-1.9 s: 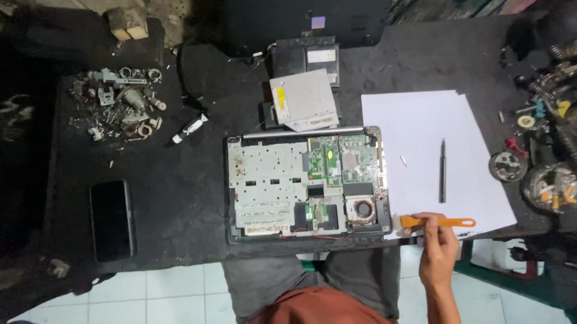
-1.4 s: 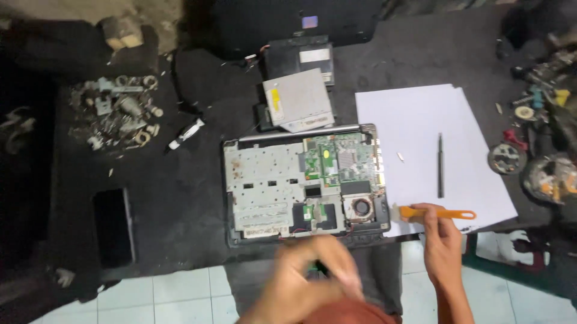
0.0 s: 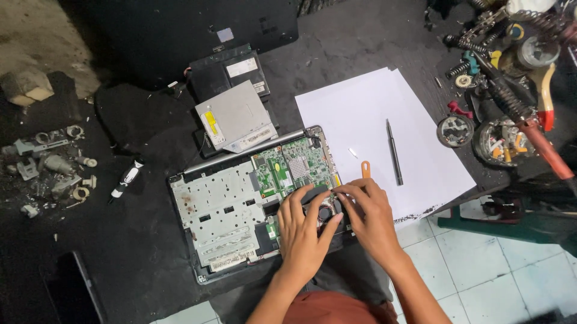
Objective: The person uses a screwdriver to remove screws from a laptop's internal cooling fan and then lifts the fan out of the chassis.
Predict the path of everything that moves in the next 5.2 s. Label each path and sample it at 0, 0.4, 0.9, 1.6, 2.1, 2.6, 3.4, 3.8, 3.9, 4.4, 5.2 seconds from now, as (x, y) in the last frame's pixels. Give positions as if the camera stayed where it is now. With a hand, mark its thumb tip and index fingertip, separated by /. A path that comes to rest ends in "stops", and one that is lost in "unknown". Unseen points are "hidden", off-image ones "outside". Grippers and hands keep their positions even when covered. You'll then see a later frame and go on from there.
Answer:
black precision screwdriver: (394, 153) (394, 153) (394, 153) (394, 153) (394, 153) (394, 153) (394, 153) (408, 154) (414, 164) (380, 223) (364, 225)
left hand: (338, 214)/(328, 193) (337, 215)/(327, 192) (337, 216)/(328, 194) (338, 219)/(329, 192) (340, 218)/(329, 194) (337, 218)/(327, 191) (315, 238)/(310, 223) (327, 247)/(311, 211) (322, 241)/(311, 210) (312, 229)/(309, 204) (310, 228)/(309, 206)
right hand: (341, 197)/(334, 189) (341, 199)/(335, 189) (342, 199)/(335, 190) (342, 197)/(334, 191) (341, 196)/(335, 191) (344, 197)/(339, 189) (382, 180)/(395, 181) (411, 170)/(418, 171) (421, 178)/(428, 174) (388, 227)/(388, 222) (364, 232)/(374, 221)

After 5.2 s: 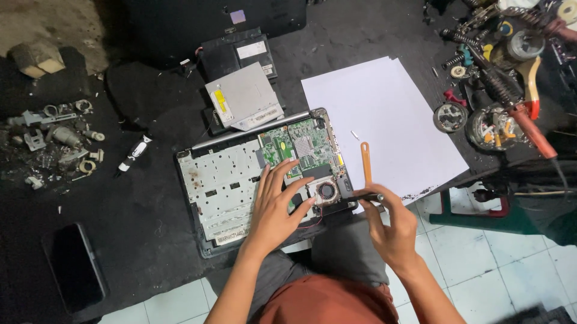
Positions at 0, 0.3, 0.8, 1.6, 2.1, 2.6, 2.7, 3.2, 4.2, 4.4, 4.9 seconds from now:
left hand: (314, 198)/(313, 178) (315, 198)/(313, 180) (313, 197)/(313, 178) (313, 197)/(312, 178) (313, 197)/(313, 179) (314, 196)/(313, 179) (313, 195)/(312, 180) (313, 196)/(312, 179) (479, 212)/(477, 207) (493, 172)/(492, 170) (478, 149)/(479, 150)
right hand: (365, 202)/(375, 188) (347, 208)/(365, 197) (355, 211)/(373, 206) (344, 210)/(372, 202) (344, 207)/(367, 201) (351, 205)/(378, 202) (343, 207)/(372, 196) (345, 204)/(371, 192) (354, 204)/(380, 192) (355, 202)/(384, 190) (353, 201)/(391, 184)

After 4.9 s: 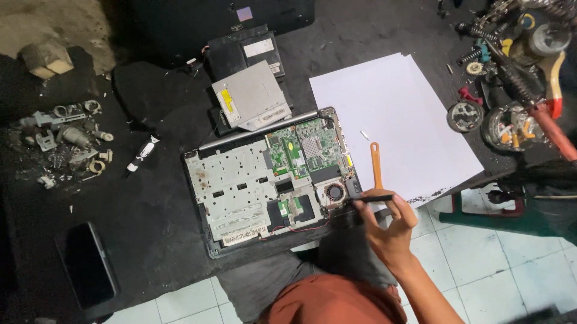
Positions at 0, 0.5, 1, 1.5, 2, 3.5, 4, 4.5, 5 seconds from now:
black precision screwdriver: (371, 199) (415, 186) (419, 190) (404, 197) (347, 198) (330, 224) (329, 222) (322, 220) (328, 217)
tiny screw: hidden (348, 202) (344, 124) (348, 101) stops
left hand: (492, 151)/(493, 152) (344, 207)/(347, 202) (344, 128)/(346, 123) (340, 117)/(341, 109) (318, 219)/(314, 182) (315, 216)/(310, 181) (315, 217)/(310, 181) stops
right hand: (359, 207)/(399, 192) (401, 191)/(466, 175) (402, 195)/(463, 184) (387, 202)/(436, 185) (336, 206)/(370, 188) (325, 226)/(331, 231) (343, 219)/(334, 227) (321, 220)/(323, 222) (322, 215)/(338, 218)

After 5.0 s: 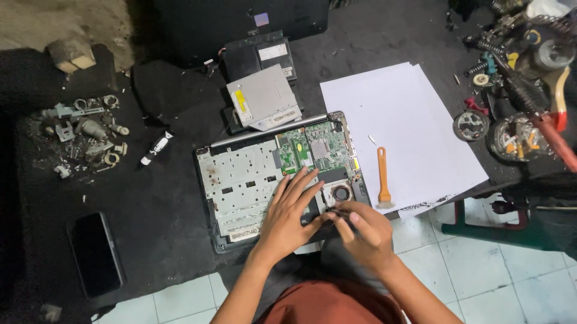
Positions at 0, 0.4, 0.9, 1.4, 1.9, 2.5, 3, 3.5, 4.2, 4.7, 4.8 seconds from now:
orange-handled brush: (383, 178) (383, 178) (383, 178) (383, 178) (383, 178) (383, 178) (383, 178) (383, 178) (382, 173) (371, 180) (349, 188)
black precision screwdriver: (342, 214) (342, 212) (342, 212) (343, 213) (366, 202) (422, 198) (452, 211) (438, 173) (402, 172) stops
laptop cooling fan: (339, 193) (339, 193) (339, 193) (339, 193) (339, 193) (339, 193) (339, 193) (339, 195) (301, 184) stops
left hand: (331, 216)/(325, 179) (328, 215)/(324, 180) (328, 213)/(324, 180) (322, 206)/(324, 180) (323, 206)/(327, 193) (325, 188)/(329, 187) (366, 127)/(372, 111) (337, 194)/(334, 183) (304, 187)/(296, 170) (316, 199)/(298, 165) (318, 201)/(302, 167)
right hand: (335, 213)/(353, 213) (344, 214)/(359, 213) (340, 215)/(362, 207) (342, 213)/(363, 208) (357, 206)/(397, 191) (390, 202)/(434, 193) (409, 220)/(452, 209) (410, 176)/(438, 151) (380, 178)/(391, 183) (362, 180)/(363, 183) (344, 186)/(344, 189)

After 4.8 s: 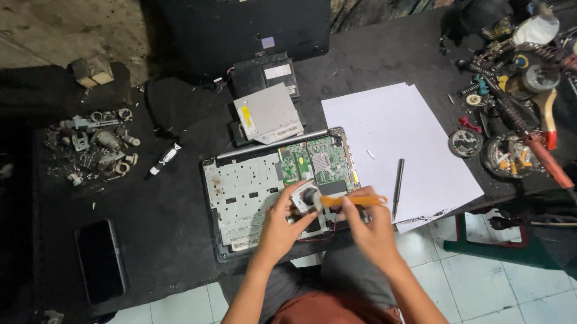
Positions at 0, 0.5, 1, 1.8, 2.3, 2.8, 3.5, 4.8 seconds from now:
orange-handled brush: (350, 201) (324, 209) (324, 198) (334, 200) (328, 214) (341, 214) (356, 192) (359, 195)
right hand: (345, 199)/(344, 201) (322, 205)/(321, 206) (317, 201)/(317, 202) (326, 200)/(326, 209) (331, 204)/(328, 217) (345, 207)/(339, 218) (345, 186)/(343, 192) (343, 198)/(339, 217)

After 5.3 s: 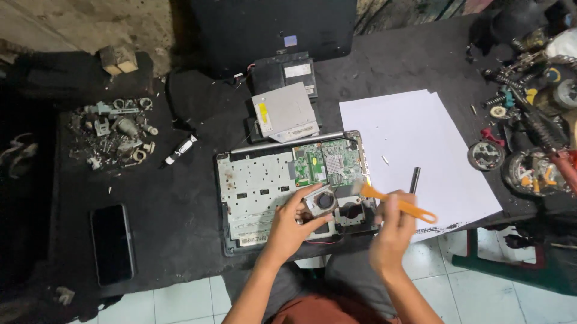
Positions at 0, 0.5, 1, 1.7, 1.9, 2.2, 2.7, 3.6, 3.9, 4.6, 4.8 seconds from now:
orange-handled brush: (395, 202) (368, 212) (354, 206) (347, 205) (349, 205) (331, 215) (388, 198) (346, 220) (344, 221) (371, 203) (367, 205)
laptop cooling fan: (322, 202) (320, 202) (319, 201) (318, 199) (319, 200) (320, 199) (313, 199) (313, 197) (313, 198) (311, 207) (306, 206)
left hand: (328, 220)/(320, 185) (328, 223)/(322, 186) (327, 221)/(320, 184) (327, 219)/(320, 183) (329, 219)/(321, 183) (328, 219)/(321, 185) (326, 216)/(314, 184) (295, 199)/(344, 191) (295, 202)/(333, 192) (293, 201)/(335, 218) (284, 203)/(329, 223)
right hand: (376, 199)/(366, 210) (367, 210)/(362, 223) (347, 204)/(346, 212) (344, 204)/(346, 213) (341, 205)/(342, 214) (329, 208)/(329, 212) (381, 191)/(371, 204) (339, 216)/(338, 215) (346, 211)/(347, 215) (365, 199)/(356, 216) (358, 201)/(352, 222)

